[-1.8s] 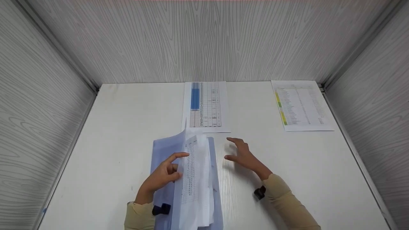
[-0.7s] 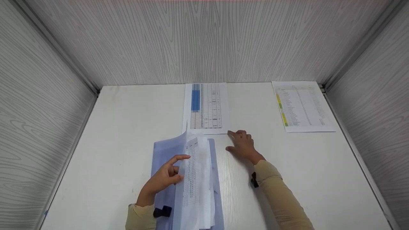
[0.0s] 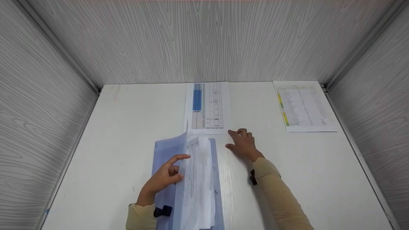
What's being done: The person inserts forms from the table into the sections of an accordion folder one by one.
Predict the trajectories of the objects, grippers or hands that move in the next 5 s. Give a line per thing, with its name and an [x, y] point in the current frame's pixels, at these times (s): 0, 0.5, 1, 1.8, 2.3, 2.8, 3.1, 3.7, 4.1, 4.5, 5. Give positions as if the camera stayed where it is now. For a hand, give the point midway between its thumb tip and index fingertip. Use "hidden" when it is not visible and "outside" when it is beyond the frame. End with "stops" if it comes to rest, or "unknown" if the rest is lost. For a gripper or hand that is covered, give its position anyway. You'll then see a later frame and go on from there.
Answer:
printed form with blue header: [208, 108] [214, 111] [224, 116] [228, 119] [231, 120] [238, 128] [243, 136] [246, 143] stops
right hand: [225, 135] [235, 137] [247, 142] [249, 132] [251, 133] [259, 142] [264, 151] [267, 152] [261, 139] [257, 134] [258, 135]

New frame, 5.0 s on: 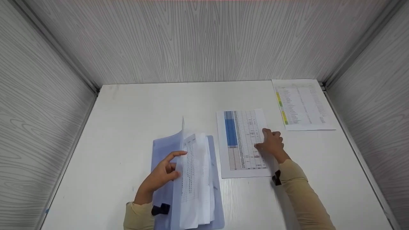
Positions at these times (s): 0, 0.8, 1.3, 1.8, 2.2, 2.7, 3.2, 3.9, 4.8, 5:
printed form with blue header: [246, 142] [250, 141] [250, 141] [253, 142] [252, 142] [247, 138] [244, 134] [245, 131] stops
left hand: [182, 161] [182, 161] [182, 160] [182, 160] [182, 160] [180, 160] [178, 160] [178, 160] [172, 158] [170, 159]
right hand: [257, 134] [263, 133] [267, 132] [271, 134] [271, 133] [267, 130] [262, 126] [265, 124] stops

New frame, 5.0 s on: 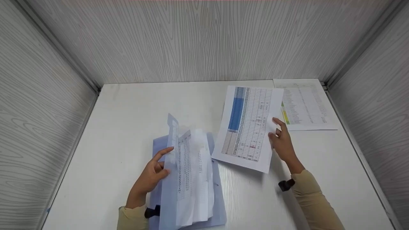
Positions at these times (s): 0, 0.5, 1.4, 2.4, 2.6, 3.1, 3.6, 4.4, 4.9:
printed form with blue header: [248, 127] [249, 127] [250, 139] [245, 151] [246, 146] [246, 149] [247, 152] [244, 151] [249, 153]
left hand: [170, 157] [174, 155] [175, 155] stops
right hand: [269, 122] [268, 123] [271, 128] [263, 136] [264, 133] [262, 134] [263, 136] [262, 138] [267, 141]

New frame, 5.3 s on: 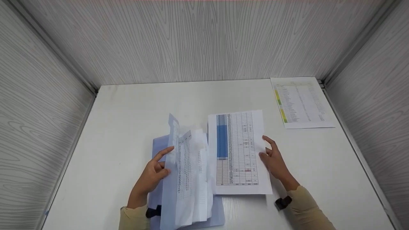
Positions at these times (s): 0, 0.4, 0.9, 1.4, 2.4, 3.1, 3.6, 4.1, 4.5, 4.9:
printed form with blue header: [238, 152] [231, 158] [224, 163] [224, 171] [214, 172] [214, 174] [215, 174] [213, 175] stops
right hand: [258, 141] [250, 145] [243, 151] [243, 159] [229, 157] [214, 159] [220, 157] [216, 161] [212, 160] [211, 163]

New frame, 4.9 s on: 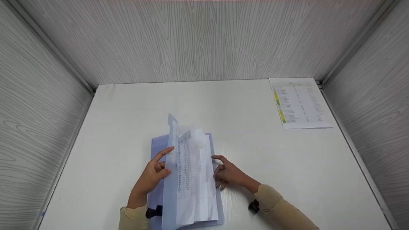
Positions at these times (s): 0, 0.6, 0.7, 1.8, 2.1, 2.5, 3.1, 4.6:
printed form with yellow and green stripe: [300, 103] [300, 103] [300, 103] [300, 103] [300, 103] [300, 102] [294, 111] [286, 123]
right hand: [210, 163] [227, 147] [232, 142] [276, 128] [279, 126] [280, 126] [272, 137] [270, 140]

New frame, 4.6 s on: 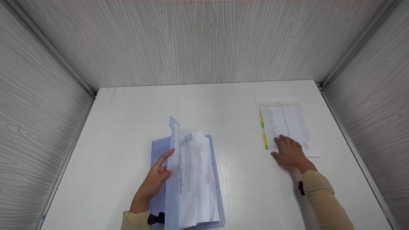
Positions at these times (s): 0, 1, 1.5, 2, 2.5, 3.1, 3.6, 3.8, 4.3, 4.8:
printed form with yellow and green stripe: [286, 126] [269, 146] [269, 146] [269, 146] [268, 146] [265, 148] [264, 148] [265, 149] [269, 145] [270, 139]
right hand: [270, 142] [253, 167] [263, 152] [279, 138] [280, 141] [280, 138] [280, 139] [282, 140] [287, 139] [289, 134]

